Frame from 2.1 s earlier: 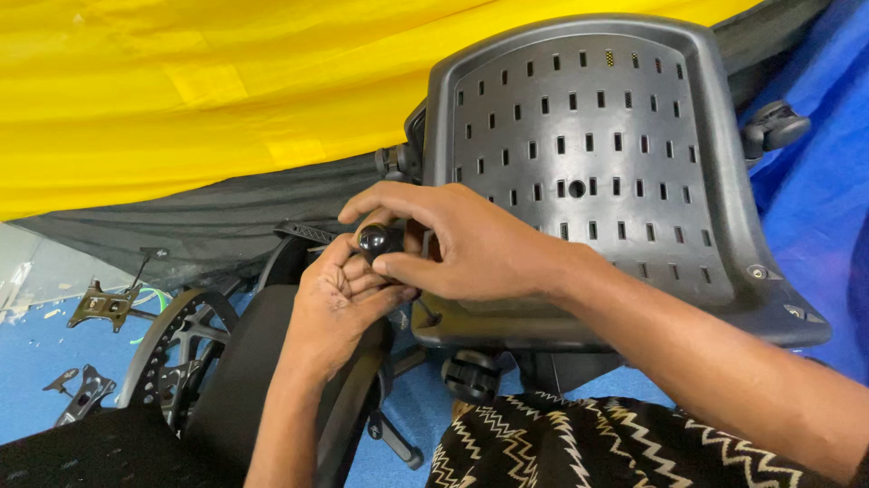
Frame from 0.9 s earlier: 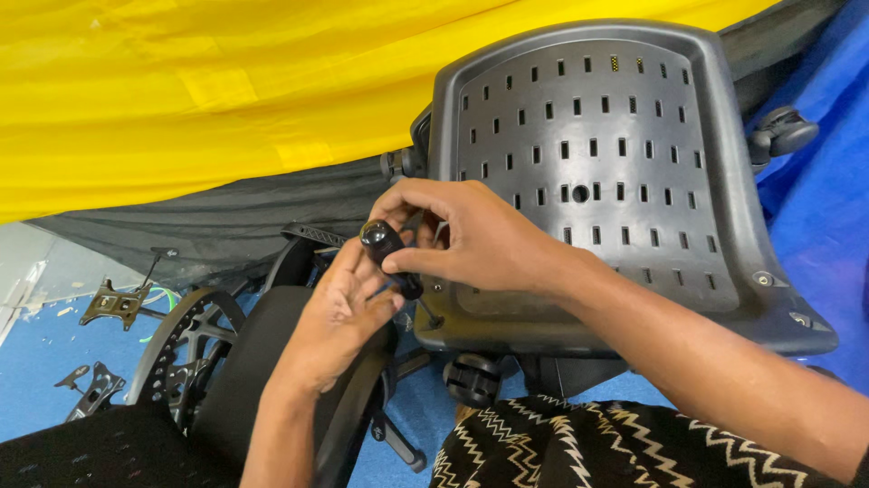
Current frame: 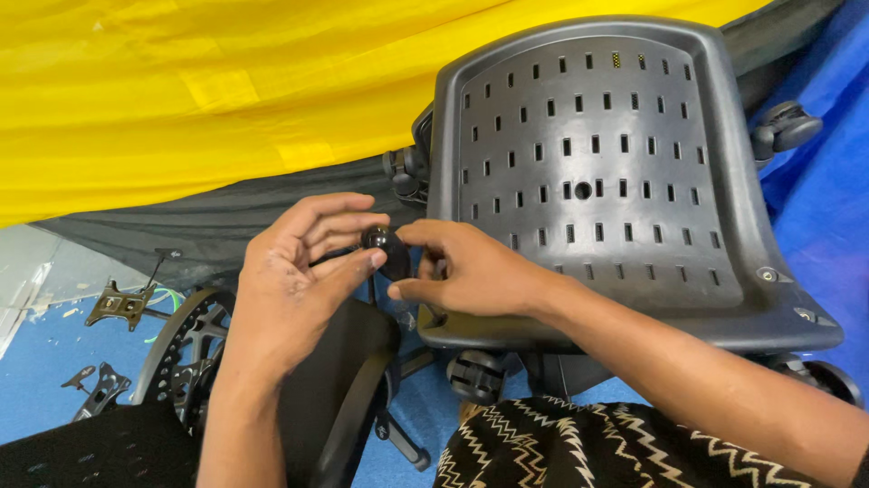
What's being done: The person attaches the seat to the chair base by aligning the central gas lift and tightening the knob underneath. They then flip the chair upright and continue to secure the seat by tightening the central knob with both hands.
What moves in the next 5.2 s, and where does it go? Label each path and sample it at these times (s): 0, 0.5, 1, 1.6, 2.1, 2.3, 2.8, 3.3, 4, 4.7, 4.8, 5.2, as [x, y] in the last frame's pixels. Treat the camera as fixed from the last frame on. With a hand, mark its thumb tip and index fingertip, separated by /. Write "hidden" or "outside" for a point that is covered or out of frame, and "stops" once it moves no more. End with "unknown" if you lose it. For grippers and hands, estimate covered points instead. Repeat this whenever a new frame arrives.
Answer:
left hand: [376, 259]/[368, 203] [370, 274]/[367, 228] [399, 253]/[350, 215] [407, 266]/[373, 205] [381, 270]/[380, 214] [386, 251]/[371, 209] [381, 242]/[360, 212] [387, 250]/[366, 213] [369, 266]/[367, 212] [398, 265]/[373, 220] [395, 269]/[379, 229] [403, 266]/[385, 218]
right hand: [388, 298]/[386, 257] [391, 301]/[388, 256] [399, 299]/[407, 264] [401, 289]/[393, 264] [411, 293]/[408, 276] [411, 289]/[406, 269] [404, 293]/[419, 274] [392, 296]/[402, 262] [393, 296]/[373, 274] [386, 300]/[411, 274] [393, 303]/[408, 273] [393, 295]/[413, 268]

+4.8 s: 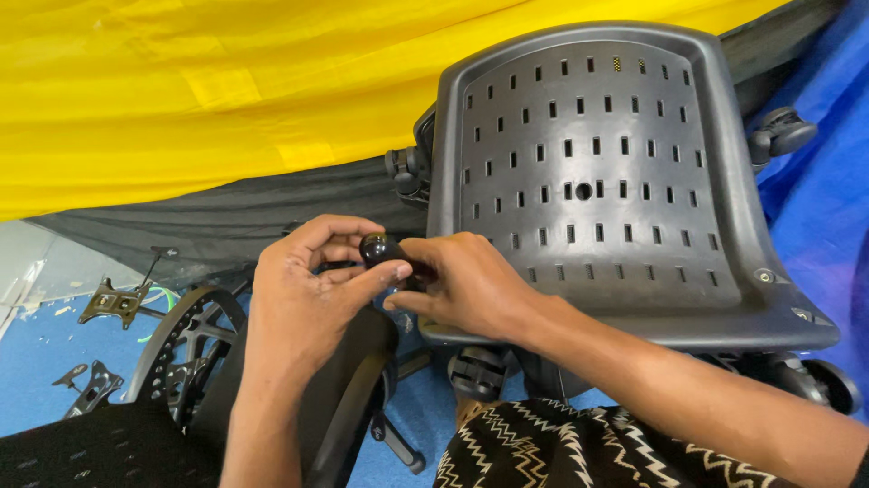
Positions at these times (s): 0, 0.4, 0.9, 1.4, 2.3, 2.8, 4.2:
left hand: [397, 271]/[382, 231] [405, 268]/[388, 221] [401, 265]/[380, 219] [389, 256]/[378, 215] [394, 253]/[371, 212] [396, 254]/[374, 219] [411, 262]/[389, 214]
right hand: [394, 305]/[410, 276] [394, 298]/[415, 271] [412, 305]/[424, 277] [403, 302]/[421, 272] [394, 303]/[403, 263] [406, 300]/[425, 278] [405, 302]/[422, 280]

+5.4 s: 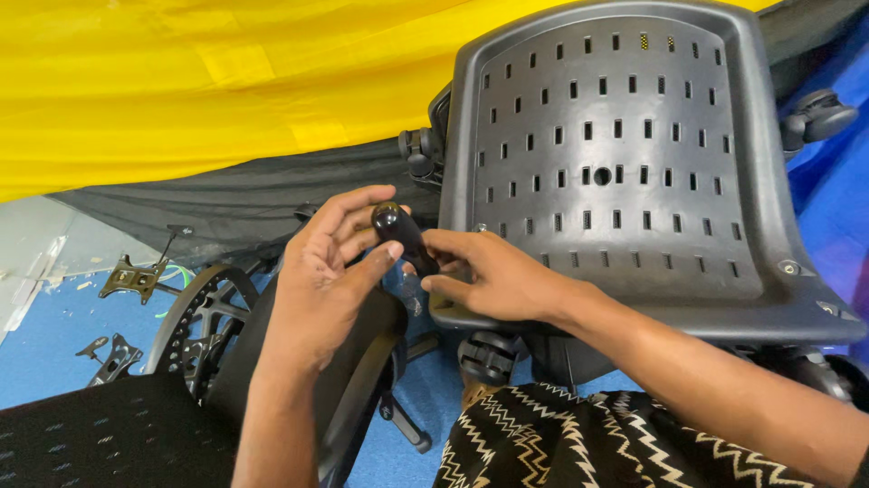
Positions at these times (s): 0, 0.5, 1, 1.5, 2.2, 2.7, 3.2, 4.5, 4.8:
left hand: [399, 254]/[390, 196] [394, 251]/[379, 189] [399, 242]/[384, 198] [398, 234]/[381, 193] [393, 237]/[391, 197] [407, 228]/[383, 191] [405, 222]/[391, 190] [416, 233]/[398, 182] [427, 241]/[407, 158]
right hand: [422, 288]/[412, 264] [421, 280]/[403, 263] [418, 287]/[434, 263] [420, 274]/[436, 258] [426, 278]/[427, 273] [416, 279]/[432, 261] [416, 282]/[444, 263] [416, 280]/[434, 266] [427, 284]/[403, 268]

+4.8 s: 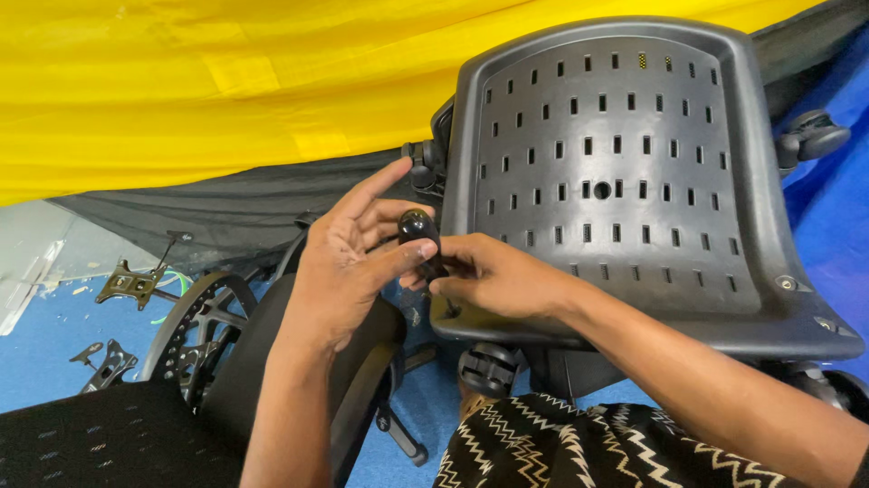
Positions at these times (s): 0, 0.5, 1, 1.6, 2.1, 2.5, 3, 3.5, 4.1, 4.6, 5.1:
black-handled screwdriver: [429, 260] [429, 256] [426, 253] [420, 257] [412, 257] [418, 255] [415, 250] [404, 252] [416, 252] stops
left hand: [429, 247]/[410, 166] [423, 244]/[415, 175] [415, 241]/[414, 191] [426, 230]/[412, 189] [408, 238]/[402, 197] [409, 240]/[406, 196] [413, 234]/[406, 190] [401, 224]/[391, 185] [416, 227]/[411, 179] [409, 235]/[415, 182] [432, 223]/[430, 201]
right hand: [428, 289]/[404, 274] [424, 287]/[424, 274] [420, 285]/[448, 281] [419, 293]/[457, 279] [417, 293]/[440, 276] [419, 292]/[450, 275] [418, 286]/[437, 262] [406, 279]/[427, 256] [407, 274]/[411, 253] [416, 278]/[426, 261] [424, 280]/[424, 259]

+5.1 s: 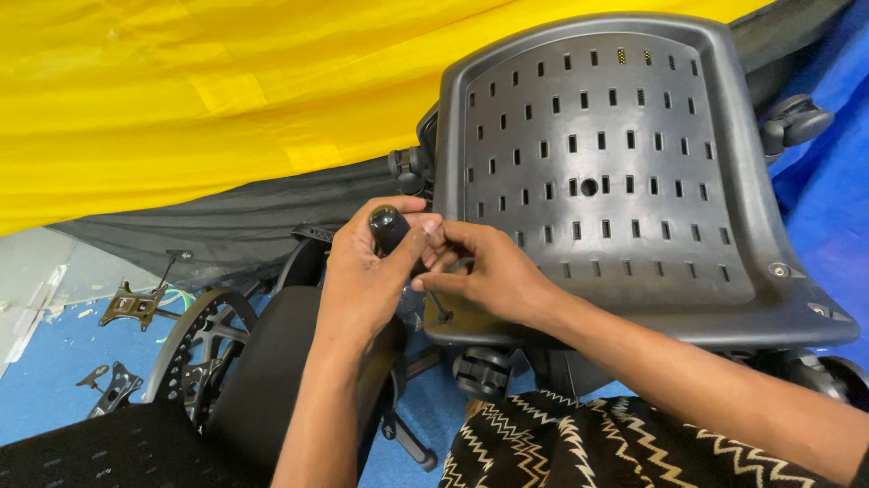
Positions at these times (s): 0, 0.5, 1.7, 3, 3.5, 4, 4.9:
black-handled screwdriver: [410, 258] [357, 225] [385, 266] [409, 293] [455, 263] [507, 214] [469, 174]
black slotted chair backrest with mesh front: [593, 182] [586, 176] [578, 181] [610, 163] [628, 98] [643, 47] [334, 112]
left hand: [427, 228]/[424, 206] [349, 175]/[349, 173] [401, 228]/[394, 217] [427, 235]/[419, 204] [452, 174]/[465, 173] [423, 112]/[488, 138] [351, 118]/[387, 97]
right hand: [423, 284]/[422, 264] [506, 362]/[476, 276] [488, 357]/[472, 291] [550, 126]/[526, 62] unknown

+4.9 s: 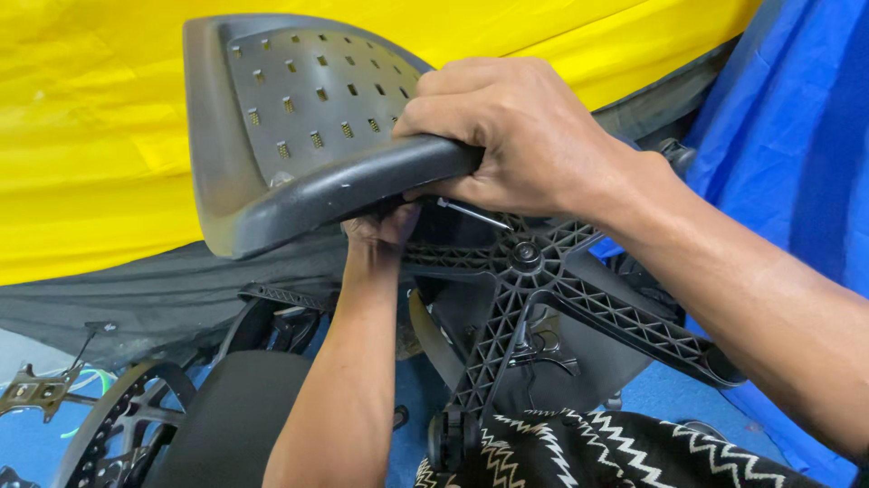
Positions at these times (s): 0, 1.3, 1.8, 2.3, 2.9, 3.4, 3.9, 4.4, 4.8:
black-handled screwdriver: [441, 202] [454, 254] [414, 213] [339, 191] [344, 178] [355, 188] [347, 184] [379, 161] [399, 145]
black slotted chair backrest with mesh front: [346, 133] [475, 74] [418, 46] [413, 49] [436, 54] [437, 56] [426, 56] [455, 42] [462, 44]
black five-star chair base with casters: [525, 255] [525, 255] [525, 255] [525, 255] [525, 255] [525, 255] [525, 255] [531, 234] [536, 232]
left hand: [338, 157]/[370, 140] [411, 185]/[421, 199] [373, 161]/[366, 170] [309, 142]/[294, 147] [301, 124]/[292, 130] [300, 127]/[311, 142] [279, 111]/[303, 135] [320, 87]/[335, 113] [342, 71]/[360, 98]
right hand: [424, 186]/[411, 146] [539, 26]/outside [661, 2]/outside [577, 77]/[595, 23] [574, 63]/[591, 33] [567, 57]/[588, 25] [531, 112]/[550, 103] [508, 227]/[539, 203] [512, 226]/[543, 204]

